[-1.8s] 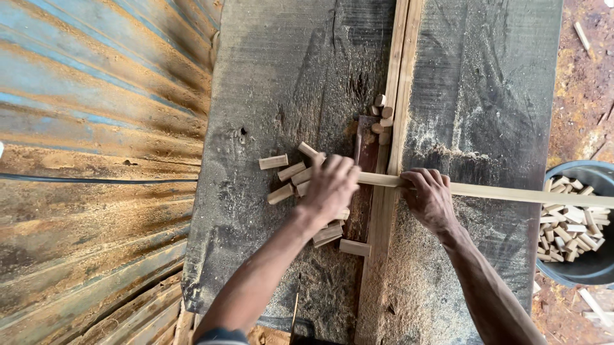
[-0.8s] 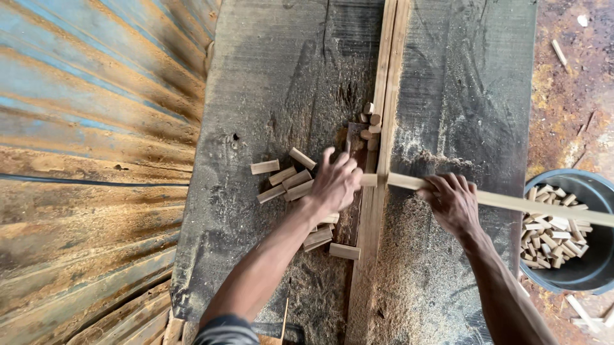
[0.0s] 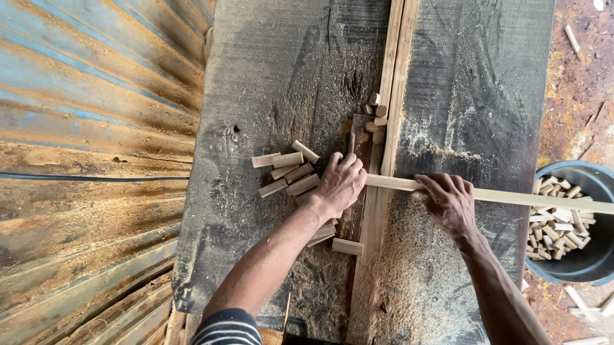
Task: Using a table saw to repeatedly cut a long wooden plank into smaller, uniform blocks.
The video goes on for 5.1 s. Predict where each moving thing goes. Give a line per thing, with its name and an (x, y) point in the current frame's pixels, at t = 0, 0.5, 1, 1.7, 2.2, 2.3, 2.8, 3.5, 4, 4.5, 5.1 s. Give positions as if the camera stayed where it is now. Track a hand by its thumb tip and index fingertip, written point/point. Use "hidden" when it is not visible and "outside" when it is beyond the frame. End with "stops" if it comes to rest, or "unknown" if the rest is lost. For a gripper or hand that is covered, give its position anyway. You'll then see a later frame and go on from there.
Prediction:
long wooden strip: (487, 195) (505, 177) (513, 192) (484, 198) (491, 183) (495, 180) (517, 217) (483, 197) (486, 178) (464, 198) (476, 225)
left hand: (355, 180)/(357, 177) (357, 163)/(359, 156) (356, 166)/(360, 162) (359, 183)/(359, 174) (360, 173)/(357, 168) (360, 170)/(358, 164) (359, 186)/(355, 181) (355, 183)/(355, 180) (361, 166)/(359, 158) (355, 192)/(354, 183) (324, 196)/(327, 183)
right hand: (418, 195)/(417, 179) (420, 173)/(421, 158) (428, 182)/(433, 161) (395, 192)/(398, 178) (425, 184)/(424, 168) (425, 180)/(425, 165) (431, 201)/(440, 185) (420, 197)/(422, 181) (426, 176)/(428, 161) (470, 192)/(461, 199) (413, 214)/(411, 197)

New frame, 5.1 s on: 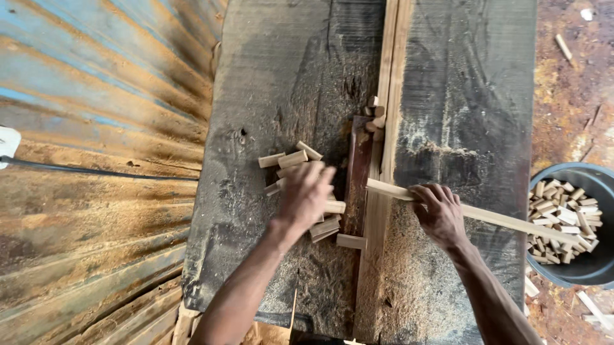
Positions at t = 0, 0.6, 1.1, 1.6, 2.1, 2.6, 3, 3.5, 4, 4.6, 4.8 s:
long wooden strip: (472, 213) (462, 187) (473, 169) (484, 182) (441, 188) (445, 177) (467, 169) (426, 187) (428, 180) (451, 176) (437, 193)
small wooden block: hidden hidden hidden hidden hidden hidden (375, 156) (372, 236) stops
small wooden block: hidden hidden hidden hidden hidden hidden hidden hidden hidden (374, 164) (370, 206)
left hand: (327, 188)/(329, 175) (355, 180)/(357, 176) (359, 162)/(360, 159) (358, 166)/(359, 163) (343, 183)/(347, 173) (358, 173)/(358, 171) (363, 161)/(361, 156) (370, 213)/(366, 207) (356, 182)/(356, 175) (363, 166)/(359, 163) (363, 211)/(354, 209)
right hand: (412, 205)/(410, 188) (421, 190)/(420, 175) (423, 169)/(424, 157) (430, 174)/(433, 161) (394, 187)/(395, 174) (422, 181)/(421, 169) (426, 167)/(428, 152) (395, 185)/(395, 177) (424, 187)/(424, 175) (431, 176)/(435, 166) (422, 195)/(425, 185)

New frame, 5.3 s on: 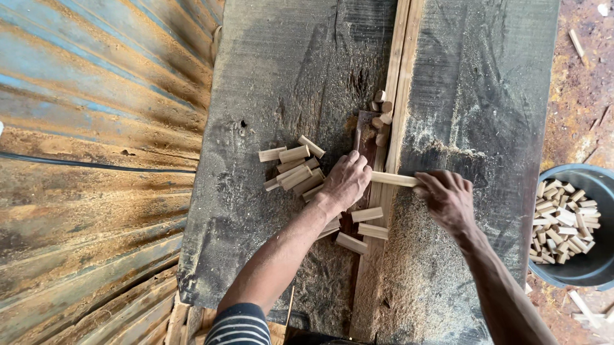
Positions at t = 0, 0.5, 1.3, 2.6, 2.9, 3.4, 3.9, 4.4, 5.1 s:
long wooden strip: (415, 182) (437, 164) (439, 200) hidden hidden hidden hidden hidden hidden
handful of wooden blocks: hidden hidden hidden (340, 258) (254, 260) (245, 219) (291, 230) (304, 235) (495, 308)
left hand: (360, 176)/(359, 177) (366, 161)/(364, 156) (370, 231)/(362, 224) (353, 277)/(351, 261) (265, 279)/(256, 258) (255, 233)/(251, 227) (277, 221)/(277, 220) (287, 224)/(285, 219) (511, 324)/(478, 288)
right hand: (419, 190)/(418, 176) (425, 169)/(427, 158) (449, 202)/(439, 198) (449, 343)/(463, 321) (323, 293)/(322, 253) (310, 237)/(325, 212) (280, 219)/(313, 197) (300, 213)/(315, 202) (518, 317)/(516, 296)

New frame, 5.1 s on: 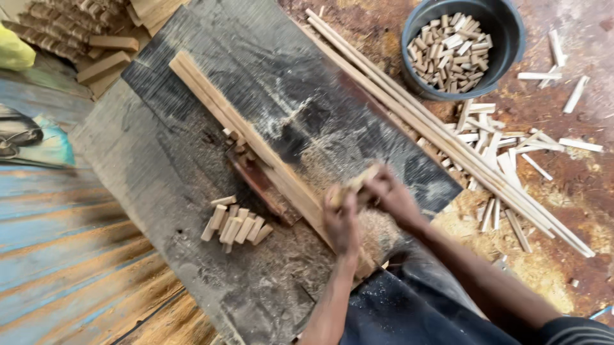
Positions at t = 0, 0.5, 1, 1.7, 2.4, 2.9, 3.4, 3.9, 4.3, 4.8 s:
handful of wooden blocks: (235, 226) (235, 226) (235, 226) (237, 222) (243, 223) (244, 226) (362, 196) hidden hidden hidden
pair of wooden blocks: hidden hidden hidden hidden hidden hidden (283, 236) (283, 236) (258, 255) (250, 284)
left hand: (351, 192)/(340, 186) (409, 179)/(401, 166) (213, 277)/(182, 263) (215, 247)/(216, 221) (240, 226)/(225, 210) (242, 225)/(224, 212) (368, 202)/(353, 180) (476, 125)/(455, 103) (296, 262)/(270, 245) (272, 284)/(258, 274)
right hand: (365, 180)/(368, 165) (547, 99)/(559, 97) (250, 276)/(228, 239) (237, 259)/(219, 237) (262, 261)/(249, 247) (268, 255)/(261, 223) (372, 205)/(377, 185) (542, 94)/(546, 90) (352, 234)/(353, 224) (220, 214)/(203, 204)

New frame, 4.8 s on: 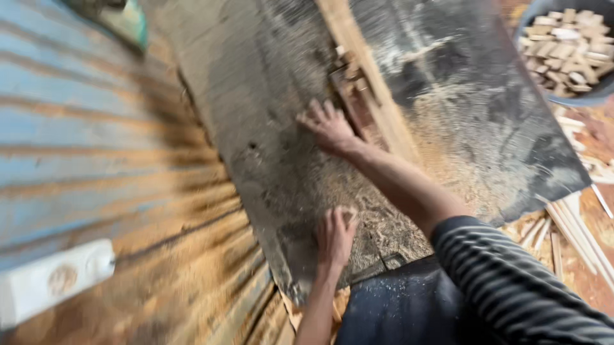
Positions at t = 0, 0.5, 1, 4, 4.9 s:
long wooden strip: hidden hidden hidden outside (513, 178)
small wooden block: (309, 122) (397, 215) outside hidden hidden
pair of wooden blocks: (343, 215) (413, 214) outside hidden hidden
left hand: (357, 224)/(343, 210) (402, 222)/(391, 201) outside (462, 139)/(435, 138) (490, 296)/(446, 269)
right hand: (318, 135)/(304, 119) (421, 196)/(399, 189) outside unknown

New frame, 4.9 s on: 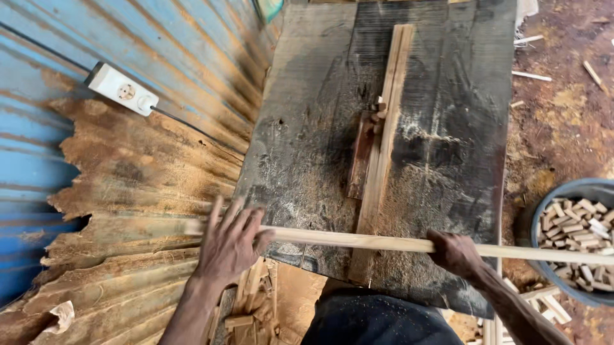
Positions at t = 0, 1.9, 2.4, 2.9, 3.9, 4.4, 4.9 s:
long wooden strip: (403, 244) (463, 151) (459, 138) (480, 175) (463, 161) (462, 150) (456, 147)
left hand: (273, 236)/(265, 207) (422, 158)/(419, 148) (421, 145)/(420, 135) (419, 162)/(420, 150) (375, 154)/(373, 150) (370, 150)/(372, 143) (366, 150)/(367, 140)

